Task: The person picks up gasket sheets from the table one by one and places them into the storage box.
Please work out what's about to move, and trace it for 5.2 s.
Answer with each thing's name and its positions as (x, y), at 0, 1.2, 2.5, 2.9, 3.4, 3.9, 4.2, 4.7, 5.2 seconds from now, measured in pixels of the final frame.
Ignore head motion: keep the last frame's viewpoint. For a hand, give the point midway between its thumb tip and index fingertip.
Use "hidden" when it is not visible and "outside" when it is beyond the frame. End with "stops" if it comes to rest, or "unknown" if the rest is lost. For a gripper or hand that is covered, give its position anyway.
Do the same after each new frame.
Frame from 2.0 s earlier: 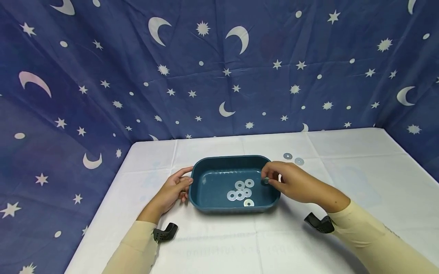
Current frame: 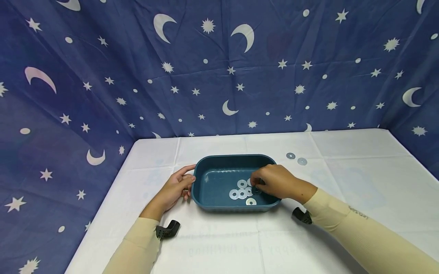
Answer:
right hand: (253, 187) (255, 189) (254, 182) (254, 182) (259, 171) (277, 154) (287, 148) (298, 150) (301, 153)

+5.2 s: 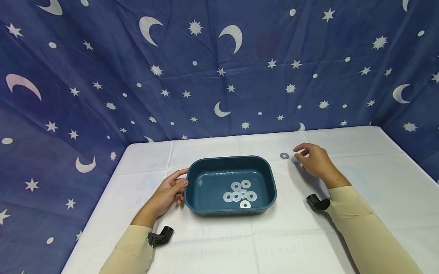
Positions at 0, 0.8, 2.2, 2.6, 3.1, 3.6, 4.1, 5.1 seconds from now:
round silver metal gasket: (296, 160) (296, 160) (296, 162) (296, 162) (295, 163) (292, 162) (283, 158) (256, 180)
right hand: (294, 153) (295, 157) (295, 161) (295, 163) (294, 163) (291, 159) (284, 156) (256, 179)

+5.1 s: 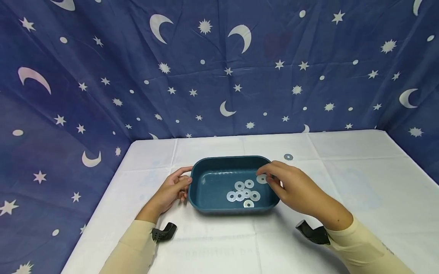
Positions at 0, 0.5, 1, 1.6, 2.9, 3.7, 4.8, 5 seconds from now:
round silver metal gasket: (262, 179) (246, 191) (234, 182) (226, 172) (223, 183) stops
right hand: (261, 179) (246, 189) (233, 181) (225, 171) (221, 181) (233, 171) (281, 155) (285, 157)

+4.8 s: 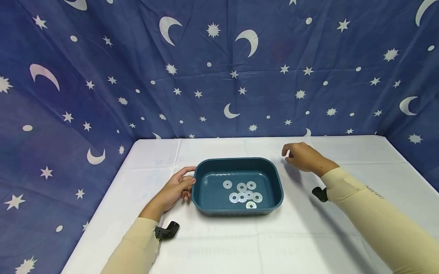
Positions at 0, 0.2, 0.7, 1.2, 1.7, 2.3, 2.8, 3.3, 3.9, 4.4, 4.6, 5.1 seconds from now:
round silver metal gasket: (289, 159) (289, 159) (289, 159) (289, 159) (289, 159) (289, 159) (290, 160) (290, 160) (294, 165) (286, 165) (277, 165) (254, 177)
right hand: (284, 158) (288, 160) (289, 160) (288, 158) (288, 159) (289, 161) (289, 160) (292, 159) (294, 164) (287, 163) (277, 163) (254, 176)

